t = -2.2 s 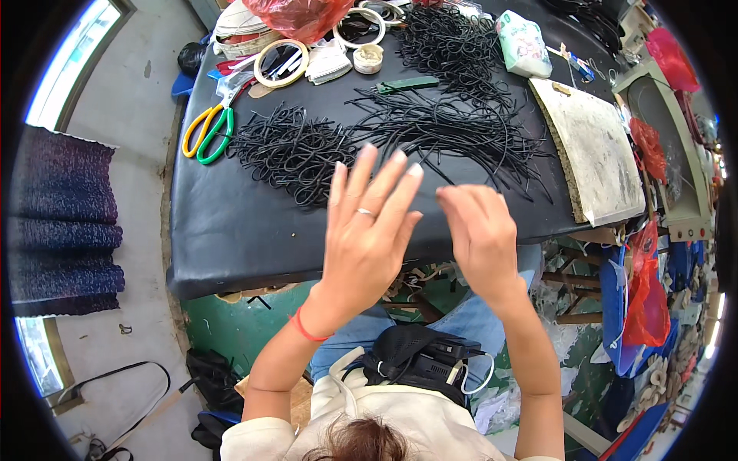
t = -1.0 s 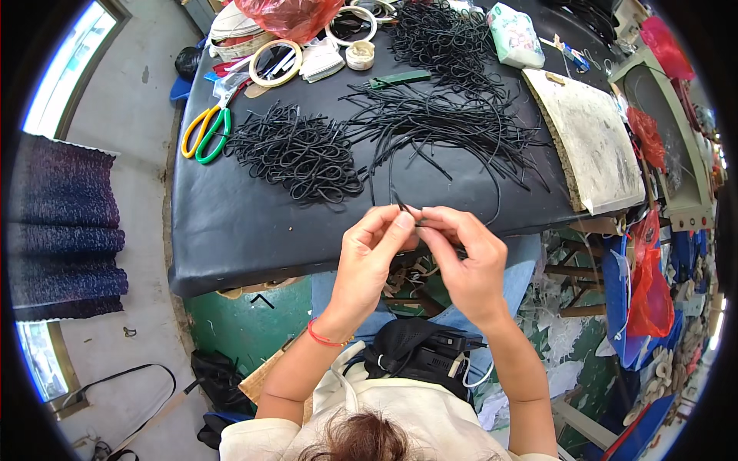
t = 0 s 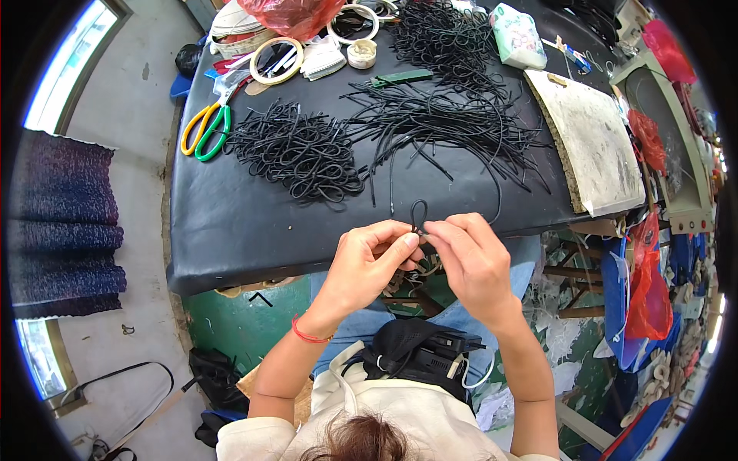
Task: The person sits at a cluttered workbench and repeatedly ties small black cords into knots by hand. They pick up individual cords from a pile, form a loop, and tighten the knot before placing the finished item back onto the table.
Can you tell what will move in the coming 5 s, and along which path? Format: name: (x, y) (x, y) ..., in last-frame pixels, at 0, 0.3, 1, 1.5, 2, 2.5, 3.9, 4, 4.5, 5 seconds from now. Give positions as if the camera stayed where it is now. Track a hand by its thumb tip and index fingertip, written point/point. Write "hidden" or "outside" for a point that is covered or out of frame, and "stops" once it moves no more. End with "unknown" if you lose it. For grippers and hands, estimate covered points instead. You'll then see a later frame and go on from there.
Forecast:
thin black cord: (417, 229) (432, 250) (423, 239) (415, 240) (438, 260) (432, 261) (439, 250) stops
left hand: (412, 236)/(419, 240) (411, 256)/(419, 241) (414, 244)/(417, 227) (414, 255)/(405, 229) (427, 272)/(427, 258) (426, 274)/(423, 275) (436, 257)/(443, 260) (437, 257)/(443, 258) (432, 252)/(436, 247) (433, 259)/(439, 247)
right hand: (440, 240)/(439, 227) (451, 232)/(451, 223) (432, 257)/(428, 250) (424, 247)/(427, 234) (461, 215)/(448, 227) (436, 245)/(436, 258) (452, 216)/(436, 239) (453, 213)/(435, 236) (447, 229)/(440, 233) (448, 234)/(445, 238)

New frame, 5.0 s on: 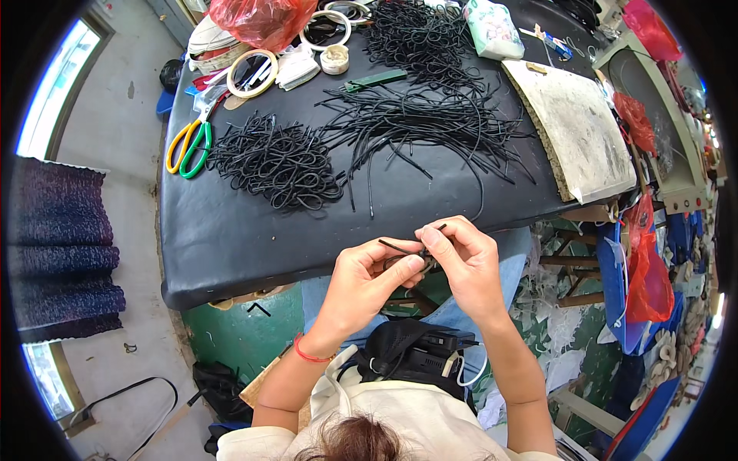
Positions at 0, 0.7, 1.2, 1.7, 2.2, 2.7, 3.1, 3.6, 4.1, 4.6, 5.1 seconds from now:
thin black cord: (423, 252) (407, 241) (405, 238) hidden hidden hidden hidden hidden hidden hidden hidden
thin black cord: hidden hidden hidden hidden (413, 169) (432, 203) (393, 211) (400, 223) (421, 259) (407, 231) (412, 223)
left hand: (415, 260)/(421, 248) (405, 247)/(405, 246) (332, 202)/(396, 229) (276, 161)/(259, 152) (388, 184)/(396, 167) (397, 240)/(406, 238) (391, 220)/(400, 215) (390, 225)/(402, 225) (399, 258)/(408, 247) (398, 237)/(405, 226) (400, 232)/(398, 219)
right hand: (429, 233)/(426, 237) (419, 235)/(427, 252) (461, 207)/(412, 231) (409, 164)/(412, 157) (429, 180)/(425, 168) (464, 196)/(471, 183) (413, 225)/(404, 208) (422, 232)/(421, 217) (437, 227)/(438, 221) (417, 262)/(404, 250) (423, 233)/(424, 233)

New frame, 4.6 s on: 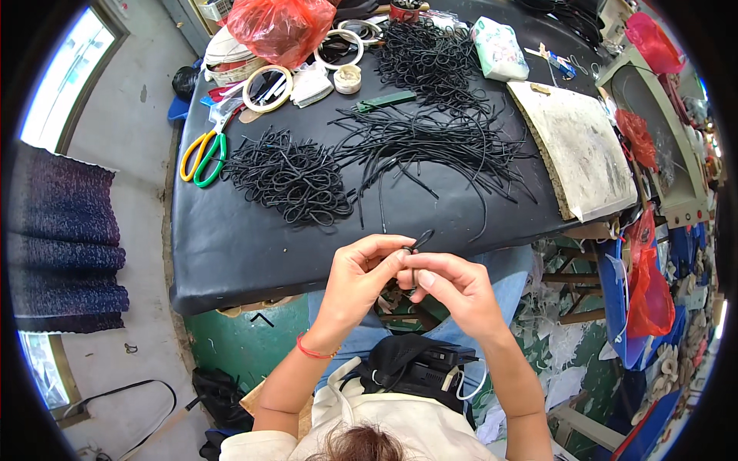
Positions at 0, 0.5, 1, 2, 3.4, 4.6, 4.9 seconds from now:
thin black cord: (413, 248) (418, 240) (408, 247) (427, 272) (419, 243) (422, 265) (420, 245)
left hand: (404, 253)/(411, 243) (407, 248)/(405, 236) (404, 254)/(391, 235) (424, 285)/(418, 285) (411, 247)/(408, 244) (416, 264)/(425, 263) (409, 249)/(412, 244)
right hand: (422, 277)/(410, 266) (428, 249)/(429, 250) (415, 249)/(424, 239) (429, 240)/(429, 260) (428, 260)/(419, 243) (438, 240)/(436, 239) (449, 253)/(441, 253)

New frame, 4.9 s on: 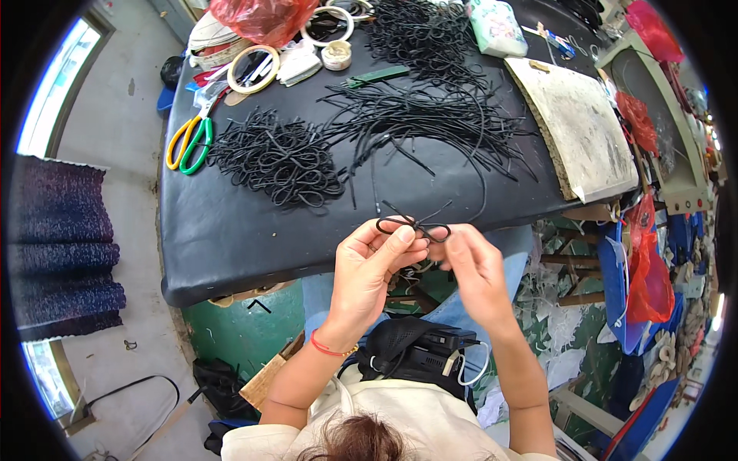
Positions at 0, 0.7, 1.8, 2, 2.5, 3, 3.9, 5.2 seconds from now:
thin black cord: (415, 226) (418, 245) (418, 246) (407, 223) (421, 242) (417, 230) (420, 253) (424, 238)
left hand: (404, 230)/(407, 225) (413, 251)/(414, 251) (411, 259)/(414, 250) (410, 229)/(410, 216) (416, 245)/(424, 247) (408, 234)/(410, 222) (412, 257)/(411, 255) (411, 241)/(414, 228)
right hand: (446, 234)/(438, 234) (431, 253)/(425, 245) (428, 225)/(429, 248) (431, 221)/(429, 231) (435, 219)/(422, 231) (429, 240)/(443, 209) (442, 250)/(433, 241) (448, 219)/(431, 232)

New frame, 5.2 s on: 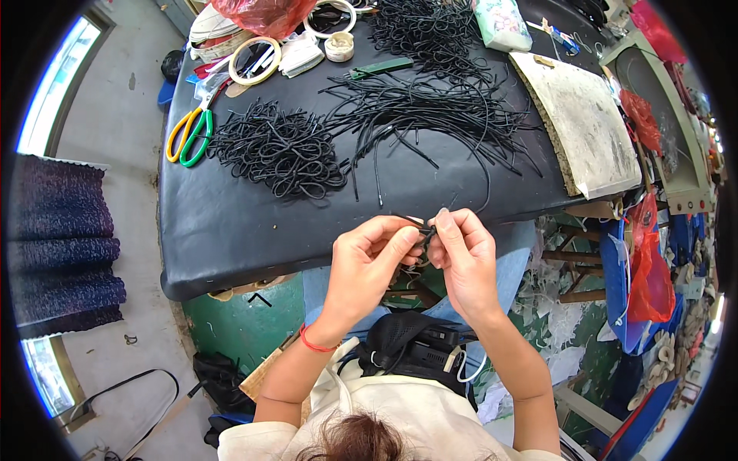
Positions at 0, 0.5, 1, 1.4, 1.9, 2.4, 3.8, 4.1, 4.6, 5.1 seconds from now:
thin black cord: (428, 232) (421, 226) (419, 224) (366, 193) hidden hidden hidden hidden hidden hidden
thin black cord: hidden hidden hidden hidden hidden (406, 186) (384, 200) (391, 207) (415, 223) (404, 229)
left hand: (414, 234)/(417, 221) (385, 208)/(409, 216) (411, 229)/(412, 222) (365, 198)/(363, 189) (336, 161)/(322, 140) (394, 196)/(393, 181) (372, 200)/(385, 197) (385, 211)/(395, 210) (400, 235)/(409, 214) (393, 230)/(399, 218)
right hand: (452, 212)/(435, 225) (465, 204)/(429, 216) (429, 235)/(421, 232) (434, 212)/(428, 203) (426, 126)/(429, 122) (424, 197)/(417, 179) (407, 211)/(403, 196) (411, 215)/(408, 202) (440, 193)/(442, 187) (420, 251)/(409, 243)

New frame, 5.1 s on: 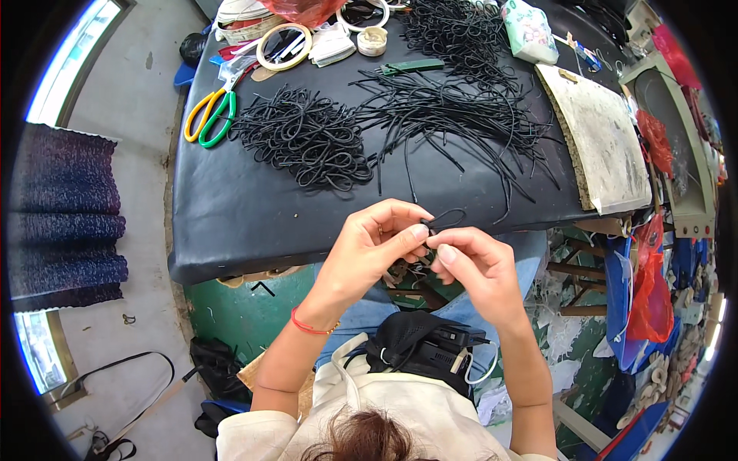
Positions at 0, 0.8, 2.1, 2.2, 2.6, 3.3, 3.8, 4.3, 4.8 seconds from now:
thin black cord: (430, 228) (432, 231) (442, 251) (443, 252) (429, 242) (435, 242) (435, 235) (440, 244) (437, 220)
left hand: (420, 228)/(426, 216) (434, 236)/(423, 219) (443, 262)/(444, 263) (443, 263)/(445, 262) (424, 254)/(430, 250) (428, 244)/(430, 246) (435, 237)/(444, 236) (435, 242)/(449, 248) (423, 222)/(431, 213)
right hand: (444, 251)/(434, 242) (444, 227)/(451, 225) (449, 228)/(456, 255) (452, 226)/(458, 255) (457, 209)/(452, 232) (444, 254)/(439, 248) (467, 220)/(461, 204) (456, 216)/(444, 226) (487, 215)/(464, 220)

